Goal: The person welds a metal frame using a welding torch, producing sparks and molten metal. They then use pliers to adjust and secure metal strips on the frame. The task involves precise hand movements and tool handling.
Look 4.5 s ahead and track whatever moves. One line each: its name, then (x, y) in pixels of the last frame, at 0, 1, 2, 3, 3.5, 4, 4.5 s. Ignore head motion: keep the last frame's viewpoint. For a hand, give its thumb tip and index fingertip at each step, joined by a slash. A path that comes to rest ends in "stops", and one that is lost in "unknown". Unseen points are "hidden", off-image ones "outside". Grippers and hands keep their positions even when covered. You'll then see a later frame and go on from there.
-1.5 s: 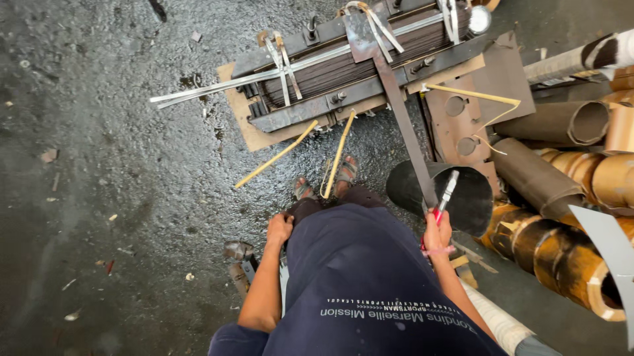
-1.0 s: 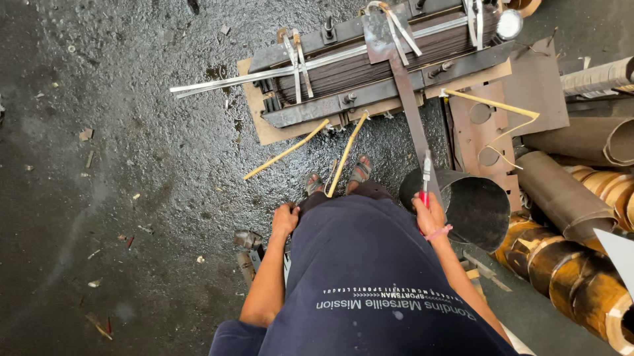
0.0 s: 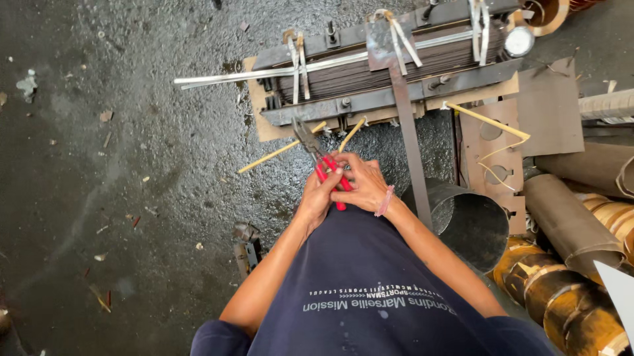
red-handled pliers: (321, 162) (269, 227) (267, 224) (266, 224) (262, 212) (253, 212) (315, 163)
long flat metal bar with square plate end: (402, 98) (404, 102) (406, 101) (404, 103) (401, 113) (437, 185) (531, 233)
left hand: (339, 171)/(341, 160) (280, 236)/(273, 238) (276, 235)/(268, 235) (272, 235)/(263, 231) (269, 219)/(261, 215) (263, 209)/(253, 200) (328, 181)/(321, 177)
right hand: (332, 198)/(338, 158) (403, 178)/(411, 179) (414, 182)/(421, 183) (411, 188)/(418, 189) (404, 208)/(413, 205) (415, 285)/(427, 284) (455, 267)/(458, 269)

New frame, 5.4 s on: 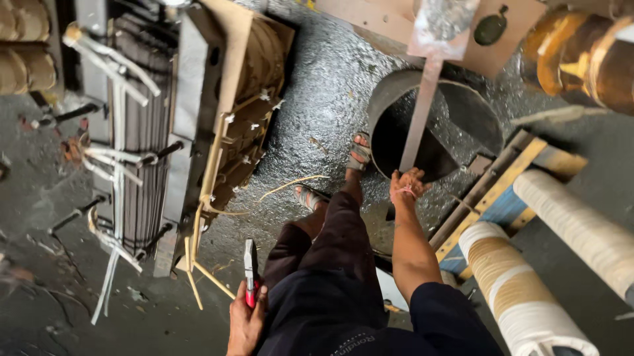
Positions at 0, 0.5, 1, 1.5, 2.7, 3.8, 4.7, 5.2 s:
red-handled pliers: (251, 277) (256, 228) (208, 187) (134, 124) (125, 128) (141, 155) (212, 159) (201, 166)
long flat metal bar with square plate end: (428, 84) (396, 124) (235, 229) stops
pair of silver metal strips with paper-wrapped base: (114, 137) (114, 137) (114, 137) (114, 137) (100, 135) (99, 141) (104, 146) (104, 146)
left hand: (264, 286)/(260, 284) (275, 241)/(261, 223) (203, 199)/(204, 179) (125, 116)/(149, 107) (129, 139)/(143, 136) (155, 175)/(170, 166) (220, 195)/(221, 187) (226, 200)/(221, 184)
right hand: (395, 164)/(415, 168) (361, 188)/(376, 178) (237, 191)/(249, 191) (102, 97)/(124, 67) (105, 103)/(125, 76) (151, 173)/(166, 173) (224, 160)/(237, 167) (202, 171)/(215, 177)

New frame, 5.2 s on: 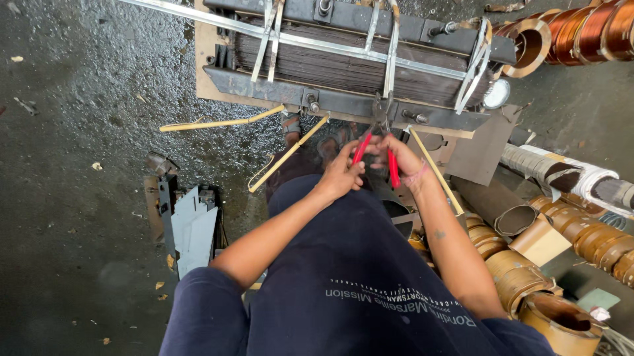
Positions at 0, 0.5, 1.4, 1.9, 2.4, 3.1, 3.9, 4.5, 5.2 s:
red-handled pliers: (380, 135) (384, 125) (378, 133) (374, 135) (383, 127) (370, 127) (380, 125) (387, 121) (416, 106)
pair of silver metal strips with paper-wrapped base: (391, 54) (391, 54) (391, 58) (386, 60) (389, 60) (387, 59) (390, 55) (394, 50) (404, 39)
left hand: (361, 164)/(357, 144) (356, 151)/(358, 129) (358, 165)/(357, 132) (354, 158)/(353, 135) (361, 158)/(360, 137) (352, 152)/(356, 137) (365, 148)/(370, 137) (392, 157)/(387, 143) (440, 133)/(430, 137)
right hand: (383, 143)/(365, 141) (388, 125)/(365, 129) (375, 131)/(364, 131) (371, 137)/(363, 132) (395, 133)/(367, 133) (368, 123)/(358, 128) (374, 130)/(375, 127) (370, 124)/(371, 129) (420, 106)/(410, 114)

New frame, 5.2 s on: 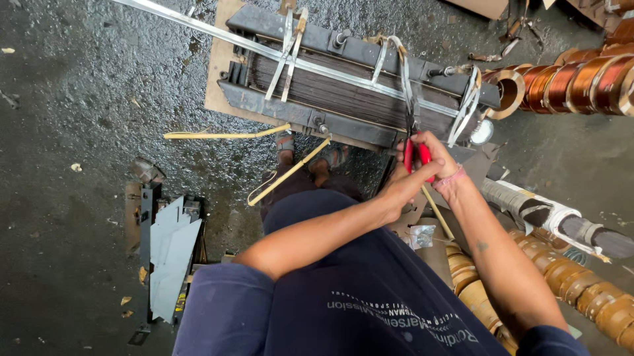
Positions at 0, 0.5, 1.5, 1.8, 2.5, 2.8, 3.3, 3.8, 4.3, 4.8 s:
red-handled pliers: (413, 137) (403, 142) (377, 89) (374, 87) (370, 84) (367, 89) (368, 57) (368, 55) (375, 55) (375, 55)
pair of silver metal strips with paper-wrapped base: (406, 77) (406, 78) (391, 84) (388, 83) (385, 82) (384, 84) (390, 65) (387, 48) (397, 49) (396, 53)
left hand: (436, 164)/(425, 167) (383, 170)/(387, 163) (358, 123)/(356, 112) (356, 125)/(354, 118) (354, 86)/(353, 106) (366, 91)/(357, 110) (364, 35)/(355, 72) (356, 55)/(344, 62) (370, 28)/(356, 26) (364, 39)/(358, 35)
right hand: (416, 137)/(406, 144) (404, 146)/(403, 161) (376, 80)/(366, 84) (376, 78)/(365, 82) (361, 86)/(346, 98) (365, 91)/(348, 102) (372, 34)/(350, 46) (381, 50)/(346, 59) (356, 55)/(337, 71) (363, 52)/(347, 43)

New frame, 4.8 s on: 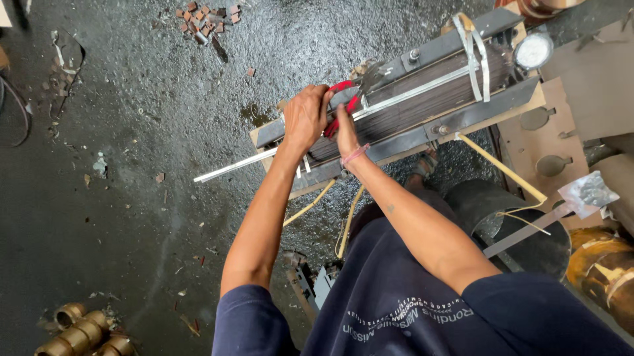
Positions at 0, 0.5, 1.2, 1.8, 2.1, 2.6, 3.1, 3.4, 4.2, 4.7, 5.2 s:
red-handled pliers: (352, 91) (347, 79) (336, 68) (386, 60) (407, 44) (437, 3) (435, 3) outside (542, 34) (586, 117) (551, 124)
pair of silver metal strips with paper-wrapped base: (375, 69) (373, 62) (361, 46) (368, 45) (367, 41) (368, 35) (367, 39) (366, 33) (372, 45) stops
left hand: (329, 94)/(326, 92) (319, 72)/(317, 76) (294, 68)/(294, 82) (398, 83)/(407, 78) (459, 56)/(444, 31) outside outside outside (604, 83)/(605, 71) (567, 180)/(547, 140) (536, 148)/(526, 133)
right hand: (342, 97)/(331, 98) (324, 65)/(323, 84) (324, 77)/(328, 86) (397, 50)/(407, 57) (400, 75)/(428, 27) (451, 33)/outside (467, 26)/outside (470, 10)/outside (526, 73)/(539, 48) (562, 132)/(560, 124) (547, 131)/(531, 125)

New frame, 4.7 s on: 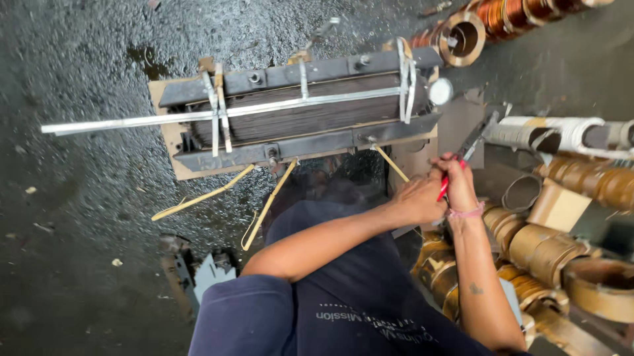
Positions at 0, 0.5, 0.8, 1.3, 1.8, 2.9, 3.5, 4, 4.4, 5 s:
red-handled pliers: (462, 156) (440, 155) (400, 136) (428, 91) (432, 65) (430, 65) (393, 121) (375, 162) (377, 155) (377, 151)
left hand: (442, 201)/(434, 167) (428, 172)/(421, 158) (376, 141)/(370, 139) (402, 99)/(390, 105) (420, 71)/(408, 76) (414, 50)/(403, 59) (379, 142)/(373, 130) (376, 194)/(372, 184) (378, 183)/(370, 168) (377, 180)/(367, 162)
right hand: (445, 163)/(444, 156) (437, 160)/(426, 152) (389, 140)/(386, 145) (448, 90)/(438, 86) (461, 45)/(441, 58) (461, 41)/(438, 56) (409, 128)/(389, 131) (361, 165)/(367, 160) (365, 154)/(364, 154) (369, 151)/(367, 151)

